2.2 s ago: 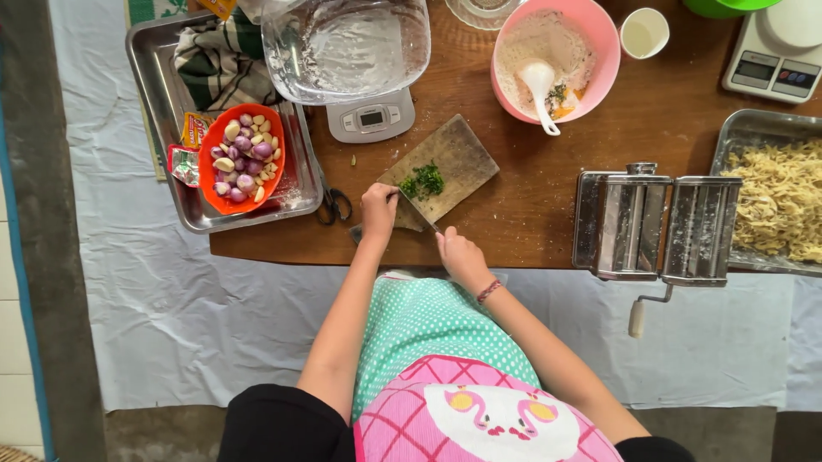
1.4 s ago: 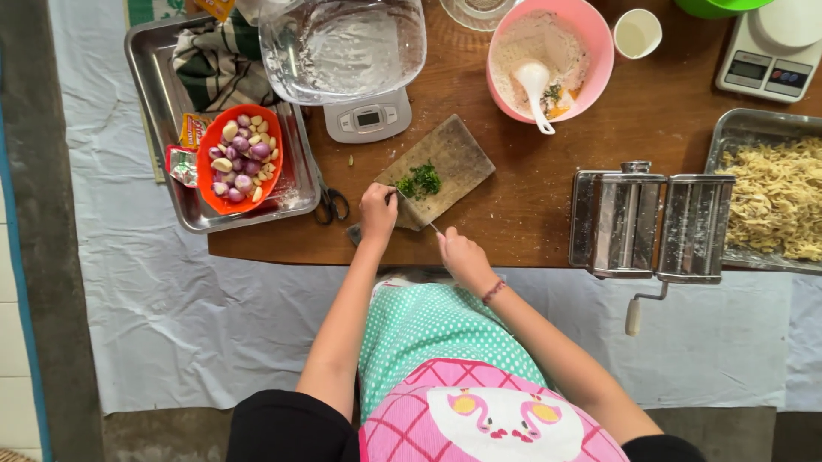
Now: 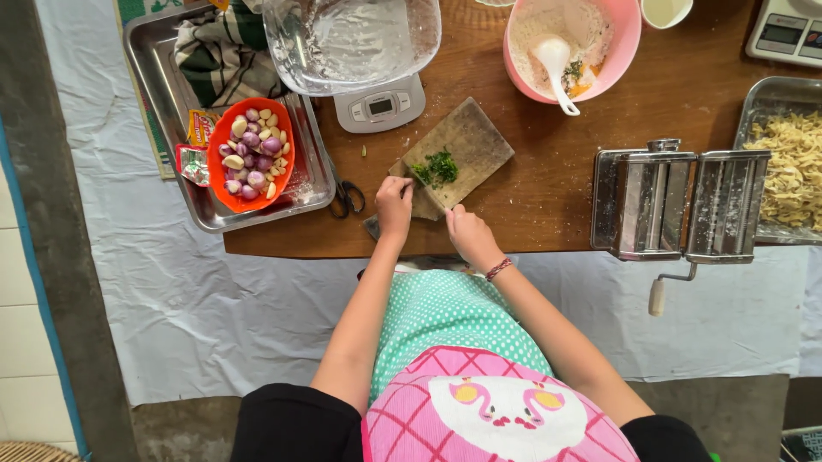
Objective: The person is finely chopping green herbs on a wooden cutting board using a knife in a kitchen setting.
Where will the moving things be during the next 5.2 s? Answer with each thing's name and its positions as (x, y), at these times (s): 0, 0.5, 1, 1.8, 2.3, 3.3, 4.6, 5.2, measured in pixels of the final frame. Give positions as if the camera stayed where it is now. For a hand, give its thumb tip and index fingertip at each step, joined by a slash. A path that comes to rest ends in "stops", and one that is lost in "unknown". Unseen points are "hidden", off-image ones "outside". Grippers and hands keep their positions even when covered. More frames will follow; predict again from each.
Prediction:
kitchen knife: (434, 198) (439, 202) (439, 198) (462, 191) (473, 188) (463, 185) (454, 180) (455, 179)
chopped green herbs: (434, 169) (435, 169) (435, 166) (446, 163) stops
left hand: (409, 184)/(412, 180) (412, 182)/(412, 178) (413, 182)/(411, 175) (440, 167)/(436, 165) (445, 174)/(439, 166) (439, 168)/(440, 168) stops
right hand: (442, 214)/(455, 222) (453, 224)/(464, 238) (453, 219)/(463, 233) (475, 213)/(480, 230) (487, 210)/(486, 229) (475, 208)/(481, 224) (466, 201)/(475, 215) (465, 200)/(473, 215)

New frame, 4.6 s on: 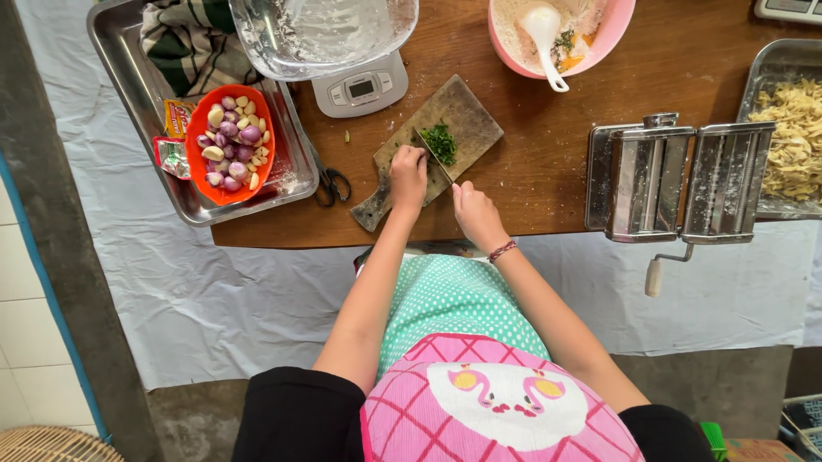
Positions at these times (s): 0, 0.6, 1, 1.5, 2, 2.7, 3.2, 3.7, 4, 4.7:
kitchen knife: (439, 166) (440, 165) (474, 162) (486, 183) (474, 170) (481, 148) (472, 153) (472, 161) stops
left hand: (423, 155)/(425, 154) (423, 156)/(425, 155) (436, 147)/(440, 140) (503, 156)/(503, 145) (473, 128)/(490, 121) (444, 153)/(437, 125) (455, 152)/(448, 133) (447, 148)/(444, 147) stops
right hand: (452, 188)/(463, 201) (451, 187)/(460, 202) (486, 187)/(488, 206) (490, 190)/(492, 210) (487, 187)/(488, 207) (498, 172)/(501, 190) (487, 178)/(490, 195) (487, 188)/(489, 205) (484, 192)/(486, 208) (480, 190)/(480, 210)

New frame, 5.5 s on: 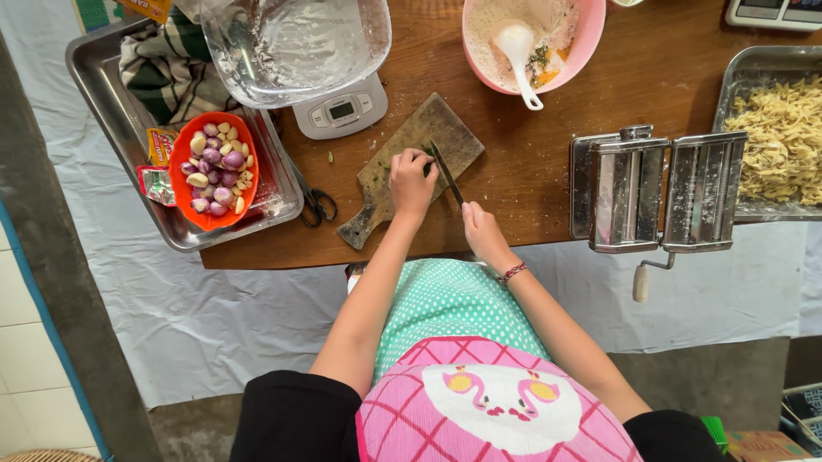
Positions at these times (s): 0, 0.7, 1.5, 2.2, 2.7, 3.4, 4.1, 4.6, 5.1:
left hand: (431, 165)/(430, 164) (428, 167)/(428, 165) (427, 169)/(427, 167) (424, 171)/(423, 166) (422, 169)/(423, 166) (424, 154)/(419, 142) (421, 182)/(421, 168) (426, 176)/(428, 167) (427, 170)/(425, 172)
right hand: (464, 207)/(466, 224) (454, 197)/(462, 209) (457, 207)/(467, 219) (453, 203)/(462, 215) (449, 198)/(458, 210) (466, 199)/(466, 218) (458, 214)/(462, 233) (464, 208)/(467, 227) (462, 214)/(464, 231)

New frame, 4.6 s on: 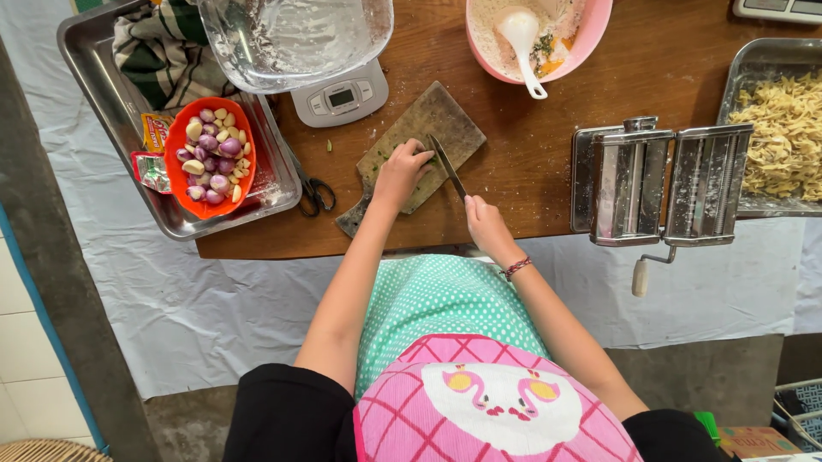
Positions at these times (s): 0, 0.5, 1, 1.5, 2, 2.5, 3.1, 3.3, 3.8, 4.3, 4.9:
kitchen knife: (452, 175) (450, 178) (443, 176) (444, 176) (444, 176) (440, 166) (434, 163) (440, 175) (442, 178) (439, 175) (435, 168)
right hand: (466, 199)/(469, 218) (464, 205)/(466, 223) (456, 202)/(462, 217) (458, 202)/(465, 216) (457, 202)/(464, 216) (452, 189)/(459, 204) (446, 188)/(457, 199) (453, 201)/(461, 214) (454, 204)/(463, 213) (453, 202)/(460, 213) (448, 193)/(458, 203)

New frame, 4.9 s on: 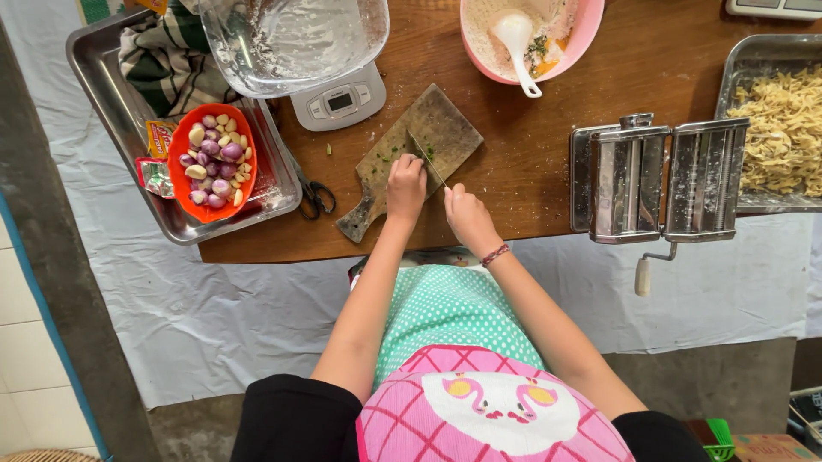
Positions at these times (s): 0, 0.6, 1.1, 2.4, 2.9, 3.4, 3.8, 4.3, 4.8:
kitchen knife: (432, 167) (431, 170) (434, 172) (435, 183) (434, 184) (430, 183) (431, 183) (428, 184) (423, 183)
left hand: (420, 168)/(421, 164) (417, 165)/(418, 161) (417, 165)/(418, 160) (413, 166)/(413, 165) (413, 166)/(413, 166) (410, 168)/(413, 167) (407, 166)/(410, 164) (404, 166)/(408, 164) (402, 166)/(402, 164)
right hand: (445, 192)/(455, 202) (444, 196)/(454, 206) (447, 197)/(456, 210) (448, 209)/(457, 222) (446, 209)/(458, 218) (445, 209)/(456, 219) (447, 207)/(456, 219) (442, 210)/(455, 220) (436, 209)/(448, 221)

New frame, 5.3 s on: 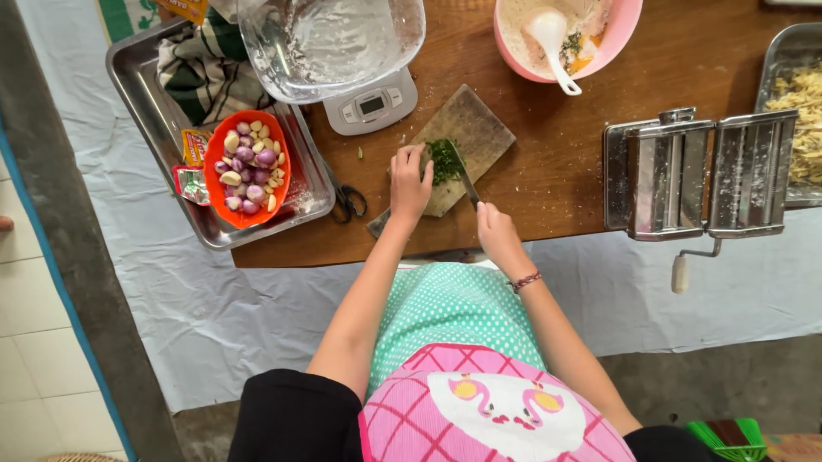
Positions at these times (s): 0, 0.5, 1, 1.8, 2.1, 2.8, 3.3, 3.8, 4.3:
kitchen knife: (467, 182) (471, 176) (471, 171) (463, 165) (464, 172) (460, 169) (459, 174) (460, 170) (462, 168)
left hand: (429, 160)/(427, 148) (447, 154)/(449, 145) (441, 151)/(433, 126) (443, 148)/(444, 144) stops
right hand: (479, 205)/(481, 224) (485, 203)/(485, 222) (485, 195)/(486, 214) stops

